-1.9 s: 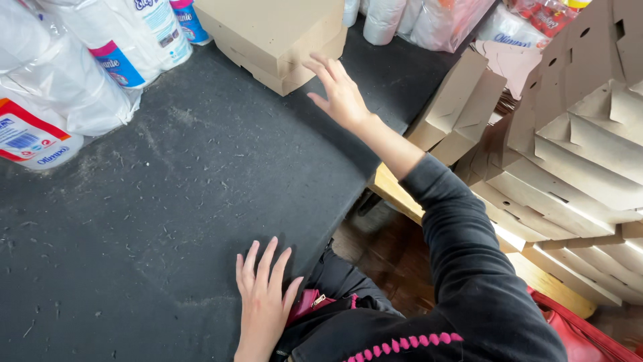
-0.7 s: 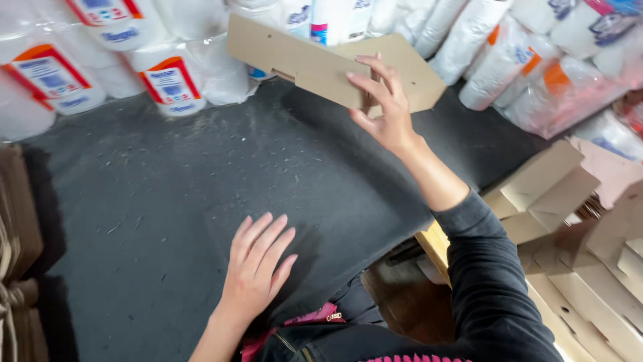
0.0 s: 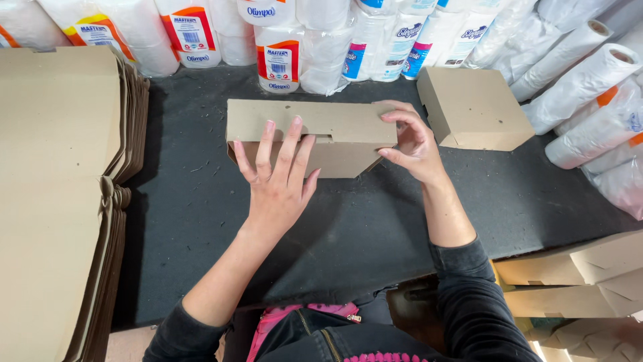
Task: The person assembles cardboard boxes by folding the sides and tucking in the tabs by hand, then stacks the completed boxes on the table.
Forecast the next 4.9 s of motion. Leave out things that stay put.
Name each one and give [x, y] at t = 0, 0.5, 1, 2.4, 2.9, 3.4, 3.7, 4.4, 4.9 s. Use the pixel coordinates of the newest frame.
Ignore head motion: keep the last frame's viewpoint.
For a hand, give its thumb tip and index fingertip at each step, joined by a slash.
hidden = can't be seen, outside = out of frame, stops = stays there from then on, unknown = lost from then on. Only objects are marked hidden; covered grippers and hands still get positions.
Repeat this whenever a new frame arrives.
brown cardboard clamshell box: [311, 136] [311, 124] [309, 129] [305, 129] [301, 136] [302, 140] [301, 136] [300, 146] [299, 159]
left hand: [315, 164]/[313, 134] [320, 169]/[311, 131] [264, 162]/[235, 108] [274, 169]/[253, 139] [274, 172]/[253, 141] [275, 175]/[256, 144] [273, 171]/[254, 141] [259, 156]/[255, 166] [273, 213]/[267, 195]
right hand: [381, 150]/[385, 114] [386, 147]/[378, 100] [373, 137]/[371, 116] [392, 123]/[385, 77] [380, 123]/[386, 128] [389, 128]/[388, 141] [427, 121]/[405, 127] [379, 157]/[390, 140] [433, 129]/[403, 109]

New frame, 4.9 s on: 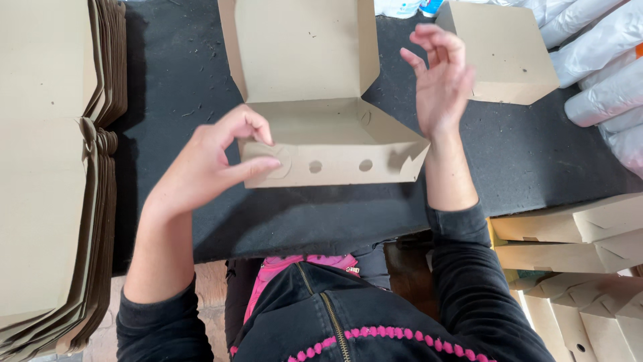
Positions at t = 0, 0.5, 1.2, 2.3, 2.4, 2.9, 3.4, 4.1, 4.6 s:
brown cardboard clamshell box: [309, 99] [300, 109] [332, 101] [326, 85] [326, 87] [321, 93] [287, 101] stops
left hand: [276, 163]/[268, 143] [247, 230]/[247, 233] [314, 208]/[304, 177] [271, 129]/[259, 130] [270, 129]/[259, 130] [259, 133]/[245, 134] [277, 170]/[271, 165] [342, 169]/[346, 152] [344, 169]/[347, 152]
right hand: [464, 69]/[429, 44] [375, 44]/[373, 48] [435, 118]/[435, 103] [321, 143]/[318, 142] [321, 143]/[318, 143] [354, 153]/[354, 138] [360, 149]/[360, 147] [412, 137]/[409, 134] [446, 133]/[424, 139]

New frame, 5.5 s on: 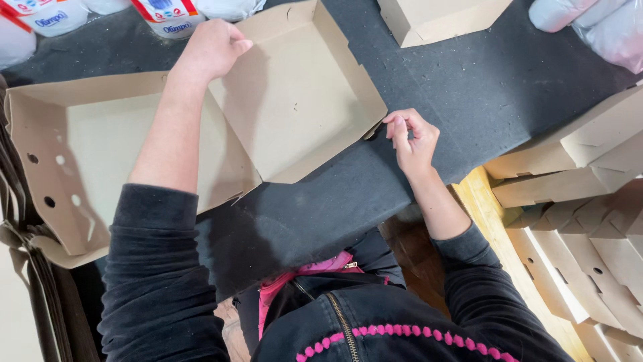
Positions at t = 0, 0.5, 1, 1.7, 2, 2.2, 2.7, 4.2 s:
brown cardboard clamshell box: [226, 126] [189, 133] [107, 149] [169, 104] [181, 110] [177, 109] [178, 105] [174, 122]
right hand: [402, 113]/[387, 122] [396, 114]/[383, 114] [200, 263]/[170, 202] [287, 140]/[288, 141] [287, 127]/[291, 124] [285, 123]/[289, 118] [286, 127]/[289, 121] [166, 186]/[152, 188]

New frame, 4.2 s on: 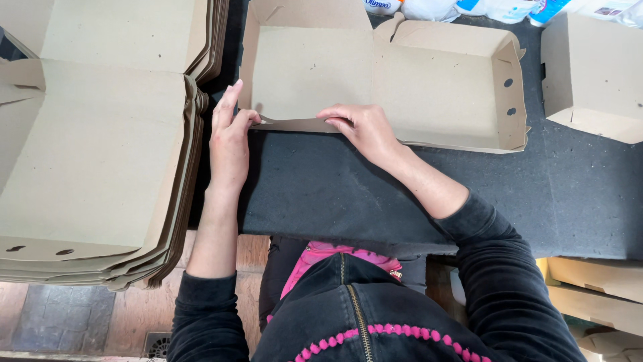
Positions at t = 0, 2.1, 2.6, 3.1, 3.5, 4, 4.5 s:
brown cardboard clamshell box: [374, 75] [466, 50] [385, 35] [132, 88] [94, 84] [81, 123] [90, 118]
left hand: [250, 117]/[254, 120] [388, 138]/[388, 116] [238, 117]/[253, 79] outside outside outside outside

